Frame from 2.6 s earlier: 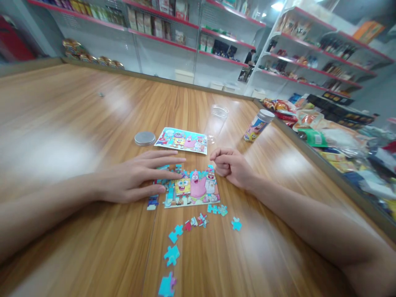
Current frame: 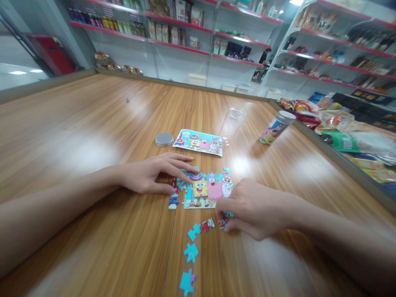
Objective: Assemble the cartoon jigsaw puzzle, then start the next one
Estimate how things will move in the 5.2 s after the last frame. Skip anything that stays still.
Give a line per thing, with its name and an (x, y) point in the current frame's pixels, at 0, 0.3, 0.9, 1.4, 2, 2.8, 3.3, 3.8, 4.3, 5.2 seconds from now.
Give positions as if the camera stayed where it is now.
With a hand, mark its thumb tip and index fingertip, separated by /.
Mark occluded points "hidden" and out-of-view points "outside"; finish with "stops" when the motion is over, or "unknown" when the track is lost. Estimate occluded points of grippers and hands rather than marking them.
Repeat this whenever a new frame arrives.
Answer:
red, white and blue puzzle piece: (222, 222) (220, 218) (219, 218) (218, 213) (203, 203) (198, 204) (196, 199) (195, 197) stops
left hand: (174, 193)/(193, 184) (176, 195)/(196, 184) (176, 194)/(196, 184) (178, 195)/(198, 184) (184, 198)/(205, 188) stops
right hand: (230, 228)/(224, 219) (229, 222)/(225, 214) (225, 224)/(227, 211) (220, 216)/(222, 206) (206, 208)/(206, 202) (207, 206)/(199, 203) (207, 199)/(202, 197) (206, 202)/(204, 199) (205, 200)/(203, 197) (204, 196)/(198, 197)

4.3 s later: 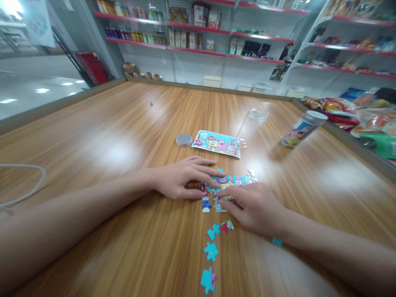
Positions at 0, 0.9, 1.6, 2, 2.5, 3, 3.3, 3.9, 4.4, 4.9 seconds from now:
red and white puzzle piece: (227, 226) (227, 226) (227, 226) (227, 226) (227, 226) (229, 227) (226, 227) (228, 227) (221, 204) (213, 202)
left hand: (204, 199)/(223, 189) (205, 198)/(222, 187) (204, 197)/(217, 191) (203, 200)/(213, 199) (204, 194)/(207, 197) stops
right hand: (223, 201)/(220, 198) (221, 197)/(216, 197) (226, 208)/(218, 207) (227, 208)/(216, 199) (231, 213)/(223, 211) (233, 234)/(228, 230) (240, 227)/(228, 228) (235, 226)/(233, 225) (228, 208)/(231, 205) (221, 212)/(219, 204)

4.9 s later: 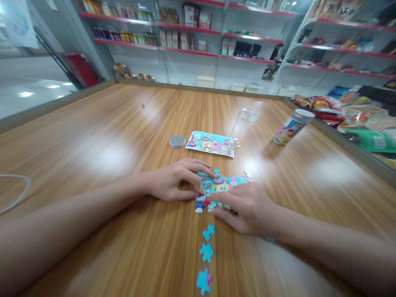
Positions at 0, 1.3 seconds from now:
right hand: (216, 211)/(214, 204) (214, 221)/(215, 217)

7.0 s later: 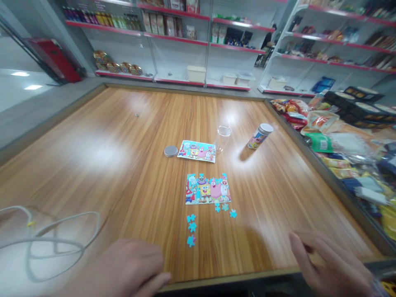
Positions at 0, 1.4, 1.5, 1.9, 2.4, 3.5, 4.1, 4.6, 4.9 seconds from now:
partly assembled cartoon puzzle: (208, 190) (208, 190) (208, 190) (212, 202) (214, 207) (212, 211) (212, 203) stops
turquoise puzzle piece with purple patch: (191, 241) (198, 240) (199, 241) (211, 192) (204, 190) (201, 192) (216, 186) (225, 185) (225, 187)
left hand: (174, 249)/(164, 259) (187, 204)/(196, 197) (187, 204)/(196, 197) (191, 215)/(201, 207) (194, 220)/(202, 212) (195, 220)/(202, 212) (190, 214)/(200, 205) stops
right hand: (283, 231)/(283, 236) (197, 247)/(203, 239) (198, 246)/(202, 238) (214, 192)/(211, 192) (216, 195)/(204, 190) (211, 199)/(199, 194) (221, 184)/(218, 183) (228, 184)/(226, 184) (228, 186)/(226, 187)

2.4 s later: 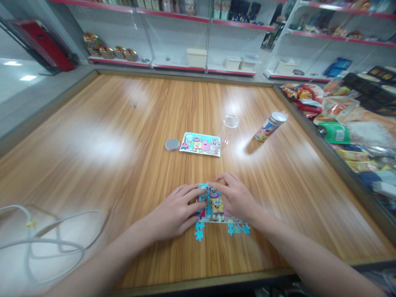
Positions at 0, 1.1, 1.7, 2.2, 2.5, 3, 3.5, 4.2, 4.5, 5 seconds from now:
partly assembled cartoon puzzle: (220, 205) (217, 207) (217, 199) (216, 198) (216, 198) (216, 198) (211, 191) (213, 192) stops
turquoise puzzle piece with purple patch: (209, 186) (205, 188) (221, 181) (230, 179) (230, 181) (231, 181) (227, 175) stops
narrow turquoise puzzle piece: (200, 225) (200, 225) (200, 225) (200, 225) (200, 225) (200, 225) (200, 225) (200, 225) (205, 222) (214, 194)
left hand: (199, 216)/(207, 208) (200, 216)/(207, 208) (194, 210)/(204, 200) (193, 209)/(203, 199) (192, 209)/(202, 199) (192, 209)/(203, 199) (190, 203)/(199, 193) (190, 204)/(200, 194) stops
right hand: (221, 191)/(209, 185) (216, 195)/(203, 189) (226, 179)/(223, 177) (234, 178)/(231, 178) (234, 181)/(231, 182) (235, 178)/(233, 179) (233, 202)/(235, 202) (207, 228)/(198, 226) (205, 226)/(204, 220) (215, 194)/(215, 196)

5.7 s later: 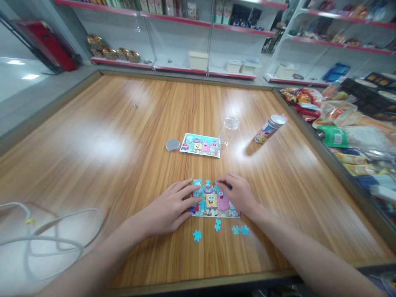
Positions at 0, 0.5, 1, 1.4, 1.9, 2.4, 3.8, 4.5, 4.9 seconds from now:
partly assembled cartoon puzzle: (215, 200) (214, 200) (211, 192) (211, 191) (211, 191) (211, 191) (214, 198) stops
pale turquoise patterned puzzle piece: (236, 229) (236, 229) (236, 229) (236, 229) (236, 229) (235, 229) (227, 185) (224, 185) (224, 186)
left hand: (189, 212)/(202, 202) (190, 210)/(202, 200) (187, 203)/(198, 192) (187, 202)/(198, 192) (187, 202)/(198, 192) (187, 202)/(198, 192) (188, 209)/(200, 199) stops
right hand: (219, 184)/(218, 185) (220, 184)/(217, 185) (219, 228)/(219, 224) (219, 226)/(219, 223) (227, 221)/(224, 215) (237, 238)/(237, 223) (231, 190)/(228, 188) (229, 185)/(226, 184) (227, 186)/(226, 184)

